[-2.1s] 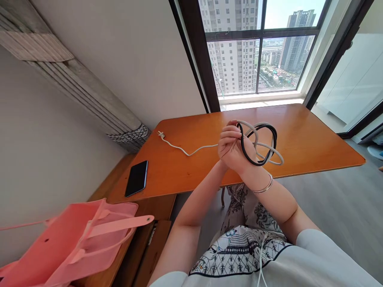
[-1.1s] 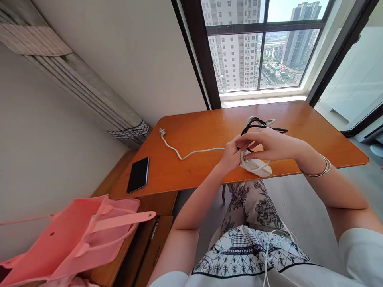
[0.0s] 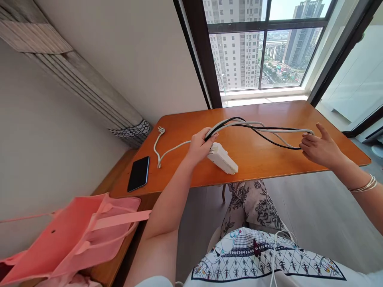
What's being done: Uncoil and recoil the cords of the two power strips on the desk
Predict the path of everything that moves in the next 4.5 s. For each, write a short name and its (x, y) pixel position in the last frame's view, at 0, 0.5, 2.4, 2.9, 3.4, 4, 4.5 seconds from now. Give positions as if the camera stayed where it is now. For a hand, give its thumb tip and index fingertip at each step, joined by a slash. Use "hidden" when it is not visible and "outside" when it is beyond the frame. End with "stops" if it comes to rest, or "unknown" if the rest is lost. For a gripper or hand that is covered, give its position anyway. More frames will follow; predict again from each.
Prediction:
bundle of two power strips with black and white cords: (223, 156) (227, 153) (243, 148) (238, 156) (239, 152) (237, 161) (221, 147)
left hand: (218, 135)/(217, 137) (213, 126)/(209, 131) (235, 148)/(235, 152) unknown
right hand: (301, 148)/(304, 154) (308, 144)/(310, 146) (217, 142)/(213, 151) (242, 159)/(236, 154) (237, 171)/(228, 164) (349, 119)/(341, 129) (285, 172)/(283, 176)

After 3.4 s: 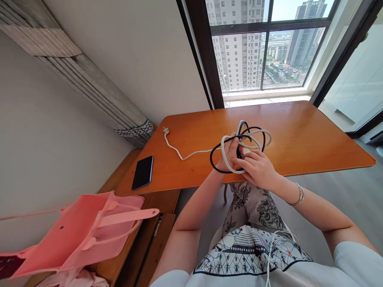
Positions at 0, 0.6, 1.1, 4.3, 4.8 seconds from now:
bundle of two power strips with black and white cords: (241, 151) (239, 160) (224, 147) (269, 166) (262, 161)
left hand: (237, 135)/(242, 143) (237, 135)/(231, 139) (217, 121)/(211, 125) (252, 132)/(246, 150) (254, 128)/(245, 147)
right hand: (239, 171)/(230, 164) (352, 119)/(343, 129) (287, 172)/(285, 176) unknown

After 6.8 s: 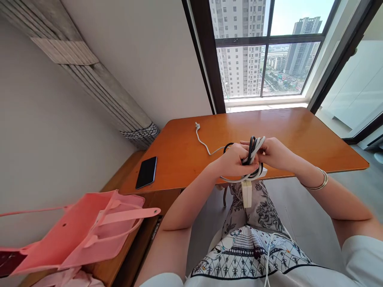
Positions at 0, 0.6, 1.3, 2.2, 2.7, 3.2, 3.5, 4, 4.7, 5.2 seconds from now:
bundle of two power strips with black and white cords: (250, 169) (256, 176) (253, 171) (248, 172) (249, 189) (259, 175) (261, 175) (254, 170) (261, 162) (263, 165)
left hand: (259, 166)/(247, 171) (269, 184)/(258, 185) (260, 156)/(252, 166) (257, 156)/(262, 136) (254, 140)/(259, 135) (254, 143)/(260, 124) (268, 164)/(262, 129) (258, 155)/(260, 126) (243, 134)/(245, 124) (236, 146)/(231, 146)
right hand: (254, 154)/(251, 159) (249, 163)/(238, 149) (254, 152)/(253, 152) (251, 154)/(254, 152) (253, 152)/(250, 150) (256, 135)/(255, 132) (259, 137)/(257, 138) (264, 139)/(259, 145) (269, 127)/(280, 112) (272, 132)/(278, 114)

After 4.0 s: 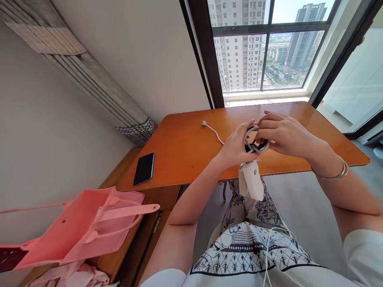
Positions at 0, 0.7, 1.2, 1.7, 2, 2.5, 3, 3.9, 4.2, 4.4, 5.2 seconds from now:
bundle of two power strips with black and white cords: (253, 167) (259, 159) (261, 162) (263, 171) (256, 163) (248, 167) (236, 168) (237, 175) (238, 174) (235, 174) (230, 161)
left hand: (257, 151)/(259, 121) (242, 130)/(243, 118) (234, 141)/(229, 141) (224, 117)/(226, 111) (238, 112)/(244, 105) (261, 129)/(255, 127) (252, 130)/(248, 136) (254, 130)/(247, 142) (255, 133)/(248, 137) (251, 127)/(245, 132) (241, 108)/(235, 116)
right hand: (263, 135)/(258, 141) (269, 122)/(281, 106) (272, 127)/(279, 108) (271, 122)/(273, 112) (266, 113)/(263, 95) (262, 122)/(252, 114) (255, 127)/(258, 117) (256, 132)/(255, 133) (257, 140)/(258, 142) (259, 153)/(261, 159) (259, 161)/(249, 135)

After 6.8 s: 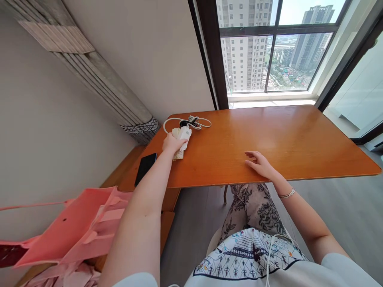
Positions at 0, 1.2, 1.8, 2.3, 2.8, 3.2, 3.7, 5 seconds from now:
left hand: (188, 142)/(177, 135) (230, 144)/(231, 141) (224, 142)/(225, 145) (225, 144)/(224, 141) (225, 144)/(225, 141) (225, 145)/(225, 142) (226, 145)/(227, 144) (195, 139)/(189, 131)
right hand: (245, 161)/(243, 154) (245, 169)/(243, 165) stops

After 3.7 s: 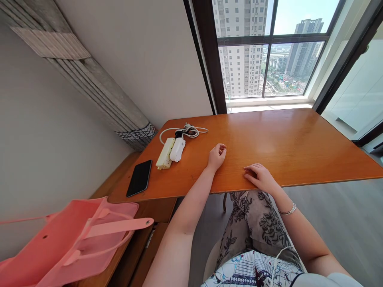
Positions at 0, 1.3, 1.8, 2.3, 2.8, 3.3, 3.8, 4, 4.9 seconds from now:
bundle of two power strips with black and white cords: (174, 147) (174, 147) (176, 144) (201, 149) (231, 154) (229, 157) (223, 159) (222, 161) (219, 164)
left hand: (225, 150)/(226, 149) (193, 144)/(187, 136) (185, 150)/(168, 144) unknown
right hand: (245, 175)/(243, 171) (245, 174)/(243, 170) (245, 174)/(243, 170) (247, 173)/(244, 169) (260, 154)/(261, 147) (251, 149)/(253, 152) (251, 146)/(257, 145) (253, 139)/(259, 138) (279, 129)/(282, 133)

